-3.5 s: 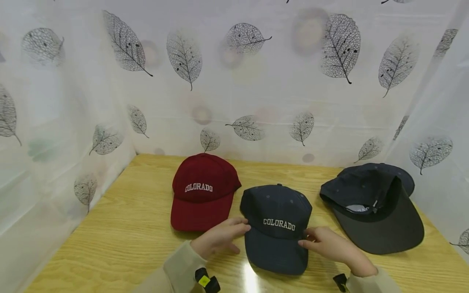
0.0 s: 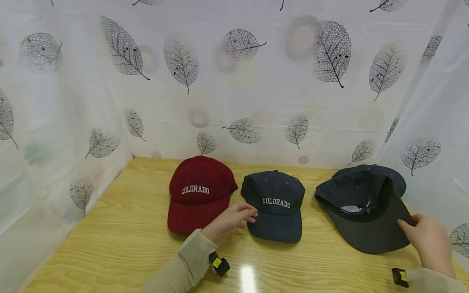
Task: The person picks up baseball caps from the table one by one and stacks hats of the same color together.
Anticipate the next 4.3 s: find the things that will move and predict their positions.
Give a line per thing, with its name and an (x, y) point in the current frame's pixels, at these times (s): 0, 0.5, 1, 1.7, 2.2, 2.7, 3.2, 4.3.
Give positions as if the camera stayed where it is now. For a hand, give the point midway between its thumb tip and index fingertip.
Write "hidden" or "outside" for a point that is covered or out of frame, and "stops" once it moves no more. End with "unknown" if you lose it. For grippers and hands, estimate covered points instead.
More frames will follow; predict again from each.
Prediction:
navy Colorado baseball cap: (366, 209) (364, 209) (363, 196) (332, 181) (304, 178) (286, 177) (276, 179) (267, 174)
left hand: (256, 212) (256, 212) (257, 212) (267, 207) (278, 197) (286, 190) (287, 190) (276, 187)
right hand: (407, 224) (405, 220) (408, 211) (375, 195) (348, 190) (334, 193) (320, 196) (287, 207)

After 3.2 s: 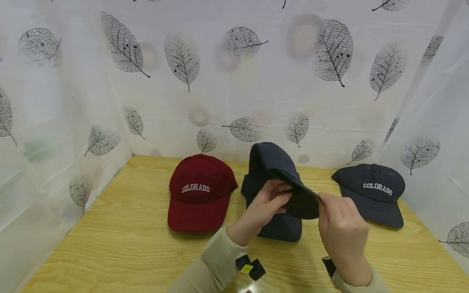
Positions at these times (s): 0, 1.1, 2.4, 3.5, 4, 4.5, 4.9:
navy Colorado baseball cap: (280, 177) (271, 173) (280, 196) (278, 196) (277, 194) (277, 199) (276, 201)
left hand: (289, 189) (277, 186) (259, 187) (253, 192) (251, 195) (256, 204) (256, 206)
right hand: (322, 195) (289, 206) (308, 198) (304, 202) (301, 204) (297, 212) (295, 216)

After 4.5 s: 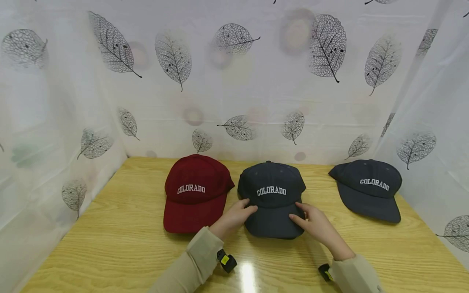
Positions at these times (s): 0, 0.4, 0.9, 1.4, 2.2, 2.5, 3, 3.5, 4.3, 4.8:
right hand: (293, 210) (291, 215) (291, 217) (292, 217) (292, 217) (292, 218) (291, 215) (291, 213) (303, 208) (311, 205)

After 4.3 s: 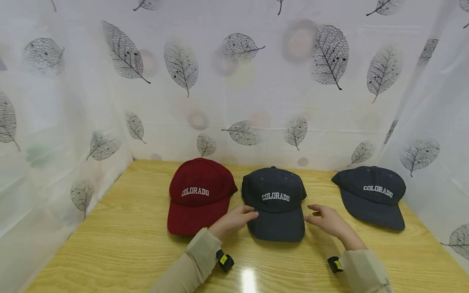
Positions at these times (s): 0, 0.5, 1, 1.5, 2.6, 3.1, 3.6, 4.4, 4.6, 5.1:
navy Colorado baseball cap: (372, 196) (372, 196) (372, 196) (372, 196) (370, 196) (365, 191) (356, 192) (344, 186) (341, 183) (337, 171)
right hand: (306, 212) (314, 210) (332, 212) (348, 216) (365, 217) (362, 207) (354, 197) (361, 191) (363, 188) (366, 182)

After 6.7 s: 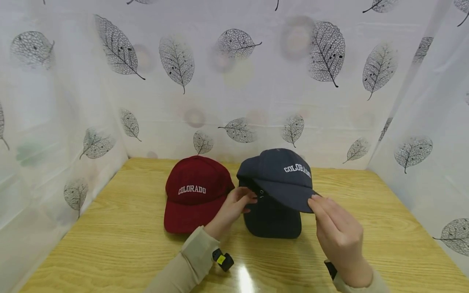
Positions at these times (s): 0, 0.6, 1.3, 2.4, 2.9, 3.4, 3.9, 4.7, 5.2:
navy Colorado baseball cap: (280, 177) (278, 179) (277, 182) (274, 188) (277, 191) (278, 194) (273, 191) (271, 191) (270, 194)
left hand: (254, 194) (258, 199) (257, 193) (242, 184) (242, 184) (243, 185) (240, 188) (248, 197) (253, 203)
right hand: (316, 202) (308, 205) (295, 211) (307, 184) (312, 187) (312, 182) (303, 188) (296, 193) (291, 199)

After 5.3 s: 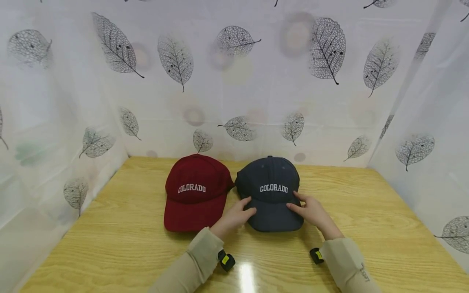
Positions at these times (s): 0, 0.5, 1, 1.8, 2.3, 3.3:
navy Colorado baseball cap: (270, 194) (269, 196) (270, 208) stops
left hand: (253, 203) (253, 208) (250, 216) (252, 217) (264, 194) (265, 196)
right hand: (290, 199) (289, 204) (292, 220) (292, 217) (284, 194) (276, 195)

